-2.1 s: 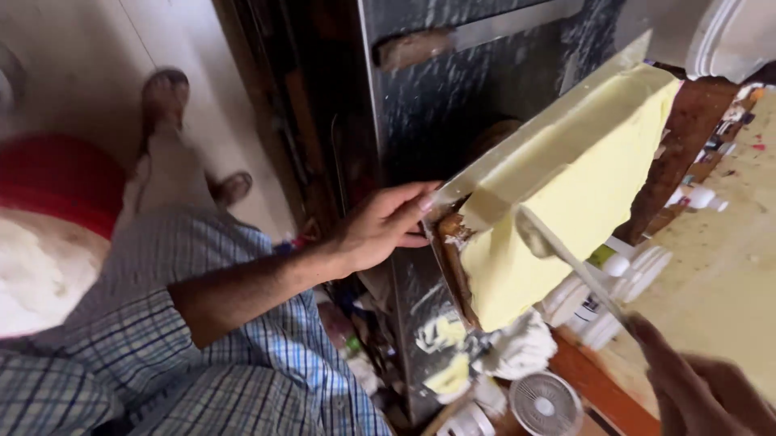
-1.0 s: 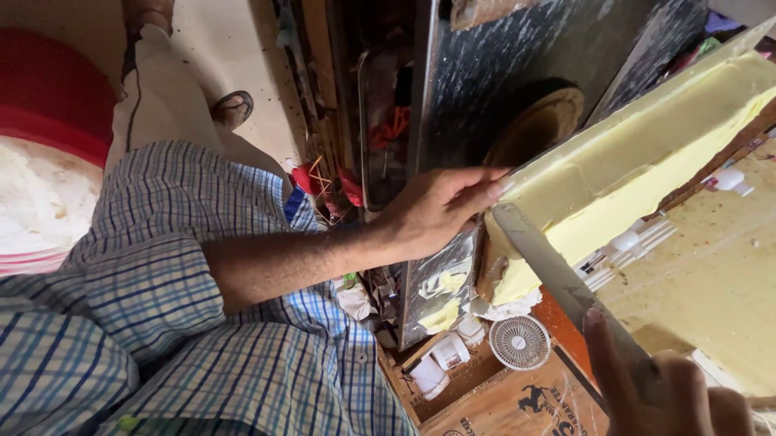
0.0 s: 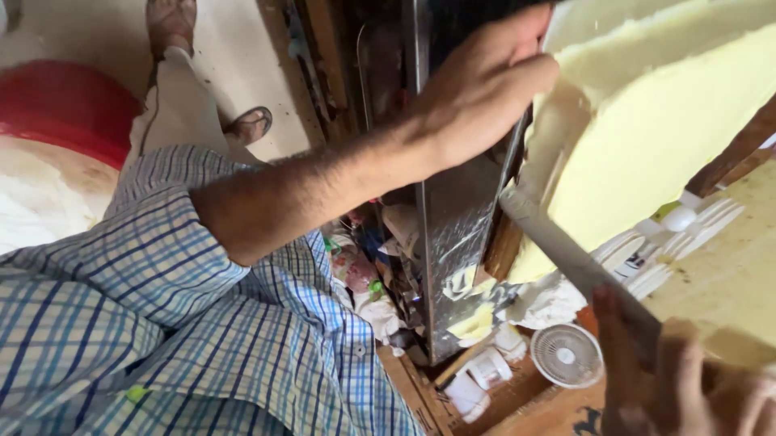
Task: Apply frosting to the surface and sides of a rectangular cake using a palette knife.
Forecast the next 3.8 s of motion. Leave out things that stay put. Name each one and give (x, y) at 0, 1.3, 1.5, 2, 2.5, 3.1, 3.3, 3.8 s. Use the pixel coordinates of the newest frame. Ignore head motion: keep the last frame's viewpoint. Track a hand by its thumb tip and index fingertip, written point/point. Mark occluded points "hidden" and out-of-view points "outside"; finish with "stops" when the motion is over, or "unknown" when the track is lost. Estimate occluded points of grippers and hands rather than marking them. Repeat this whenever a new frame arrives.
yellow frosted rectangular cake on foil board: (637, 127) (589, 200) (588, 167) (589, 146) (559, 132) (508, 157) (490, 144) (619, 160)
blue-handled palette knife: hidden (399, 294) (436, 324) (410, 299) (426, 284) (442, 332) (410, 328) (538, 379)
left hand: (556, 65)/(589, 36) (424, 284)/(454, 242) (403, 279)/(432, 226) (411, 246)/(428, 198) (384, 216)/(407, 162) (410, 191)/(416, 164) (397, 171)/(397, 142) (437, 197)/(458, 143)

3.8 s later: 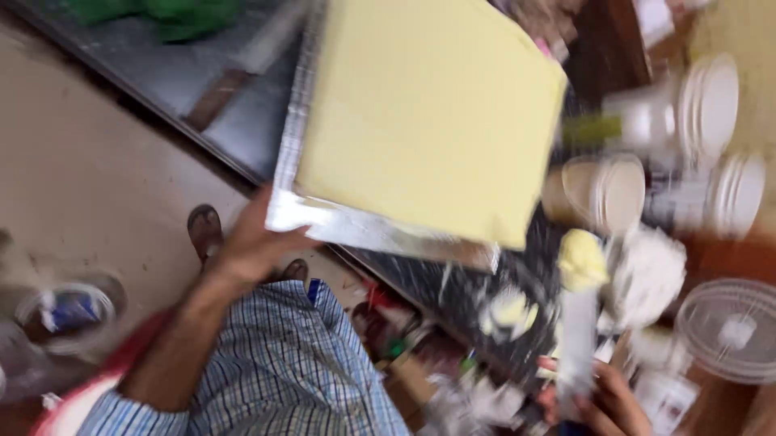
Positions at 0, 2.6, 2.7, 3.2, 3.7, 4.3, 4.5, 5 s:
yellow frosted rectangular cake on foil board: (424, 121) (437, 102) (429, 128) (373, 142) (401, 118) (399, 99) (406, 103) (385, 102)
blue-handled palette knife: (577, 339) hidden (581, 321) (549, 373) (505, 335) (466, 319) (499, 341) (455, 306)
left hand: (310, 229)/(306, 188) (326, 222)/(330, 194) (319, 224)/(323, 188) (279, 220)/(277, 178) (291, 235)/(286, 194) (274, 234)/(274, 190) (280, 237)/(282, 193) (284, 242)/(278, 194)

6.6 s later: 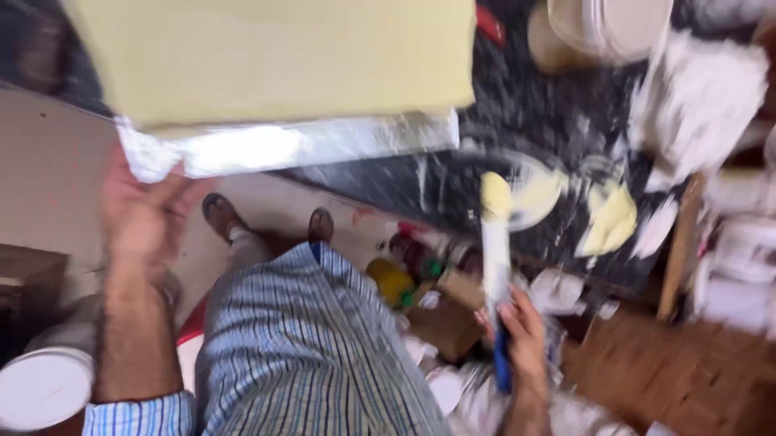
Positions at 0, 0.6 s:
yellow frosted rectangular cake on foil board: (285, 61) outside
blue-handled palette knife: (497, 281) outside
left hand: (183, 162)/(158, 123) (213, 137)/(207, 93)
right hand: (504, 307)/(501, 285) outside

